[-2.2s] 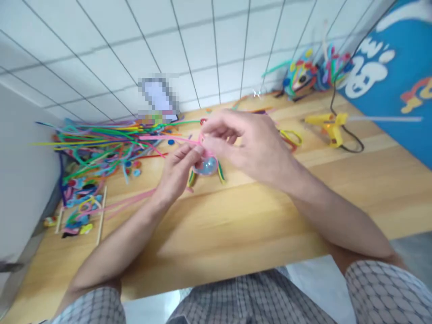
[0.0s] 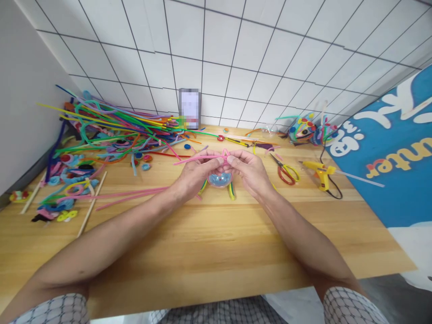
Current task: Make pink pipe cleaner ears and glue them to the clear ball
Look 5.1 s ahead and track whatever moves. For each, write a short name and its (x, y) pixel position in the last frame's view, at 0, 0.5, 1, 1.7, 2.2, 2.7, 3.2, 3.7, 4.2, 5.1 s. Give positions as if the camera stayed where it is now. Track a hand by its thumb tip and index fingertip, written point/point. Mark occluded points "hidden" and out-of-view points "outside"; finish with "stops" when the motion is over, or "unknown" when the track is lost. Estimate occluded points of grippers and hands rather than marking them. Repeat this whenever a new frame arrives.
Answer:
pink pipe cleaner ear: (224, 160) (225, 161) (225, 157) (231, 167) (231, 167) (226, 163) (224, 159) (221, 158) (226, 163) (227, 161)
left hand: (226, 158)/(224, 161) (228, 155)/(225, 163) (232, 160)/(226, 163) (238, 168)/(230, 173) (239, 178)/(229, 177) (239, 169)/(227, 169) (234, 165)/(223, 159) (233, 162)/(224, 160) (231, 158)/(226, 167) (229, 161)/(228, 166)
right hand: (224, 156)/(225, 157) (225, 156)/(226, 160) (225, 158)/(230, 159) (234, 159)/(227, 158) (233, 160)/(227, 161) (231, 160)/(229, 161) (230, 161)/(224, 161) (226, 164)/(229, 157) (227, 163)/(229, 158) (222, 164)/(226, 158)

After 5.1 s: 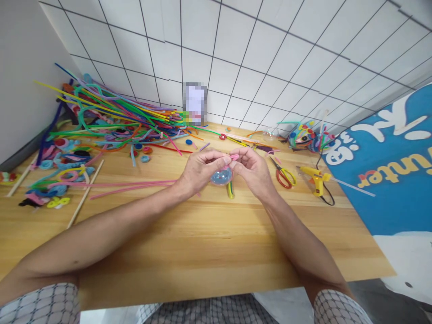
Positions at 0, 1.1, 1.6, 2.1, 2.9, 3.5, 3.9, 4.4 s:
pink pipe cleaner ear: (231, 159) (231, 158) (227, 157) (225, 153) (223, 155) (224, 154) (226, 158) (229, 170)
left hand: (234, 159)/(231, 164) (234, 156)/(229, 163) (235, 156)/(231, 158) (235, 156)/(223, 164) (228, 148)/(224, 159) (232, 151)/(224, 161) (235, 160)/(227, 166) (235, 177)/(223, 183)
right hand: (226, 162)/(230, 157) (227, 160)/(230, 167) (227, 159)/(233, 168) (230, 160)/(229, 162) (234, 161)/(232, 163) (232, 166)/(226, 165) (233, 166)/(230, 169) (227, 168)/(235, 172)

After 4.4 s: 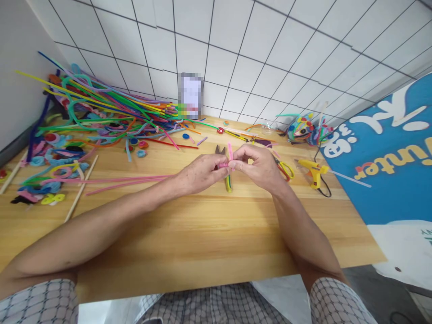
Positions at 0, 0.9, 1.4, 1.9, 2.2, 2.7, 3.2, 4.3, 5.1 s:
pink pipe cleaner ear: (226, 163) (223, 163) (222, 159) (223, 158) (223, 157) (230, 155) (225, 159) (228, 158) (219, 149)
left hand: (233, 170)/(221, 176) (228, 169)/(222, 173) (227, 165)/(216, 168) (226, 165)/(217, 168) (230, 163)/(220, 167) (235, 157)/(227, 162) (231, 170)/(222, 167) (239, 167)/(229, 161) (232, 149)/(224, 147)
right hand: (224, 161)/(232, 166) (219, 158)/(228, 161) (224, 155)/(233, 160) (224, 152)/(233, 160) (230, 150)/(238, 160) (234, 147)/(243, 158) (231, 151)/(240, 162) (233, 151)/(231, 151) (225, 156)/(225, 155)

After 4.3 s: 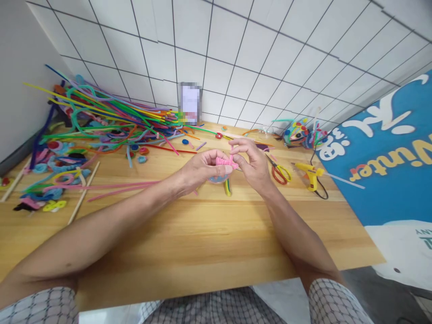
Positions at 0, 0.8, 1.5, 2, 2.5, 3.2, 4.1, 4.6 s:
pink pipe cleaner ear: (227, 163) (218, 154) (220, 155) (221, 156) (217, 155) (227, 169) stops
left hand: (237, 171)/(228, 165) (230, 155)/(223, 152) (227, 149)/(221, 156) (227, 150)/(220, 159) (226, 148)/(221, 156) (229, 171)/(225, 178) (228, 173)/(220, 180) (231, 178)/(221, 176)
right hand: (231, 156)/(229, 156) (223, 160)/(223, 160) (223, 162)/(223, 163) (227, 158)/(225, 158) (228, 160)/(224, 160) (224, 161)/(229, 163) stops

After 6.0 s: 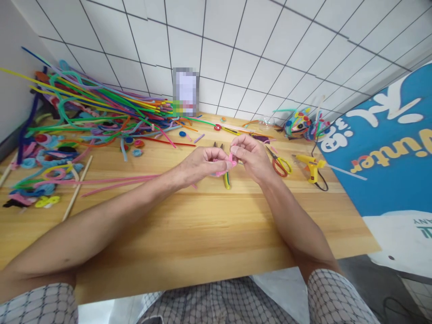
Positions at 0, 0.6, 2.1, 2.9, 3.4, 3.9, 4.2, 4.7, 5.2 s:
pink pipe cleaner ear: (229, 163) (221, 148) (221, 152) (221, 149) (220, 147) (218, 146) (220, 149) (218, 148) (219, 144)
left hand: (235, 166)/(228, 170) (231, 145)/(220, 148) (226, 143)/(223, 149) (224, 143)/(219, 145) (227, 146)/(220, 150) (230, 149)/(220, 149) (225, 144)/(218, 149) (224, 144)/(220, 150) (226, 144)/(223, 146)
right hand: (227, 149)/(232, 147) (225, 152)/(230, 155) (223, 148)/(228, 151) (219, 152)/(222, 155) (220, 151)/(222, 155) (219, 151)/(223, 152) stops

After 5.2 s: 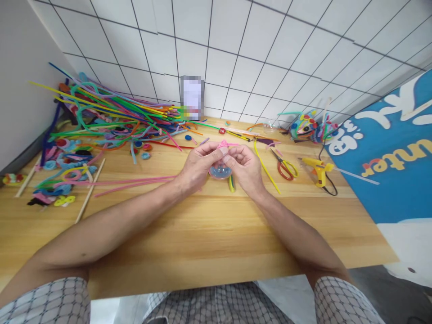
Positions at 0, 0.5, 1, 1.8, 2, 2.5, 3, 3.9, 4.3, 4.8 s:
pink pipe cleaner ear: (223, 148) (223, 152) (226, 158) (230, 167) (230, 164) (230, 161) (226, 153) (226, 163) (228, 156) (227, 162)
left hand: (230, 148)/(228, 150) (229, 144)/(228, 152) (230, 159)/(226, 165) (234, 171)/(229, 176) (234, 169)/(230, 173) (238, 162)/(231, 166) (227, 154)/(225, 158) (223, 160)/(223, 166) (231, 158)/(228, 158) (227, 161)/(228, 166)
right hand: (222, 155)/(227, 154) (231, 152)/(229, 152) (231, 160)/(231, 162) (227, 162)/(233, 163) (229, 157)/(231, 155) (230, 153)/(229, 153) (228, 154)/(226, 152) (227, 160)/(228, 166) (231, 156)/(229, 153) (227, 162)/(232, 162)

